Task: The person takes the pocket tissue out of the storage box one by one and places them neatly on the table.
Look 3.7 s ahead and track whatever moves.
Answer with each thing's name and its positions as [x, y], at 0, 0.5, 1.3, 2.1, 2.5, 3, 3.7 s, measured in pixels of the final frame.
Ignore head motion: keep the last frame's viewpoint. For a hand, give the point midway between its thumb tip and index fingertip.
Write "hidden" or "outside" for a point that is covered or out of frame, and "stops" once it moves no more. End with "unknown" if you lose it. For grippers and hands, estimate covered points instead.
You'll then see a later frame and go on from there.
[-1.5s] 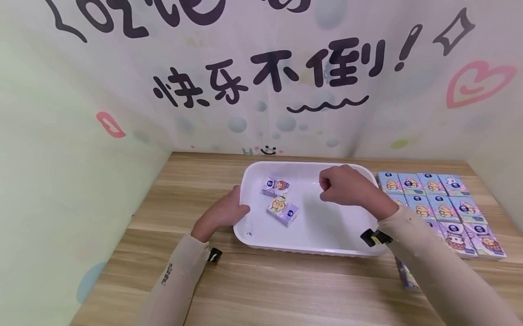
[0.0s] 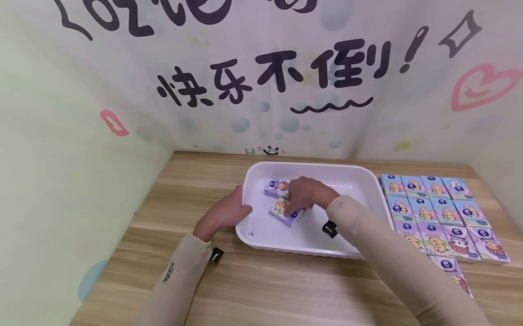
purple tissue pack with yellow cartoon animal: [285, 212] [290, 210] [301, 196] [318, 193] [326, 194] [345, 198] [381, 206]
right hand: [287, 210] [291, 207] [302, 195] [318, 185] [326, 185] [344, 187] [381, 196]

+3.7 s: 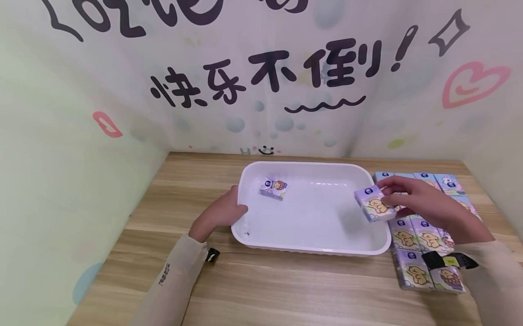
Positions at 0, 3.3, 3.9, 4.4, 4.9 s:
purple tissue pack with yellow cartoon animal: [375, 204] hidden [471, 274] stops

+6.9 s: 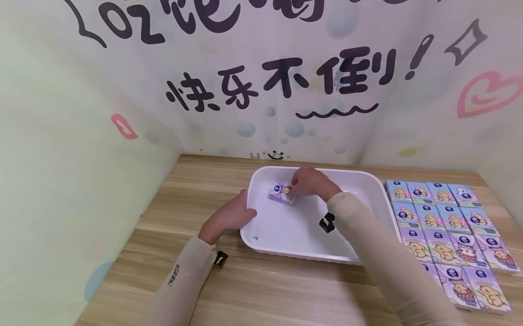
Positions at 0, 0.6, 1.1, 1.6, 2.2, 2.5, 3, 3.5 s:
purple tissue pack with cartoon basket print: [282, 193] [286, 195] [303, 200] [315, 201] [332, 199] [340, 199] [360, 203] [397, 217]
right hand: [290, 192] [292, 195] [301, 195] [311, 196] [329, 193] [338, 193] [358, 196] [394, 209]

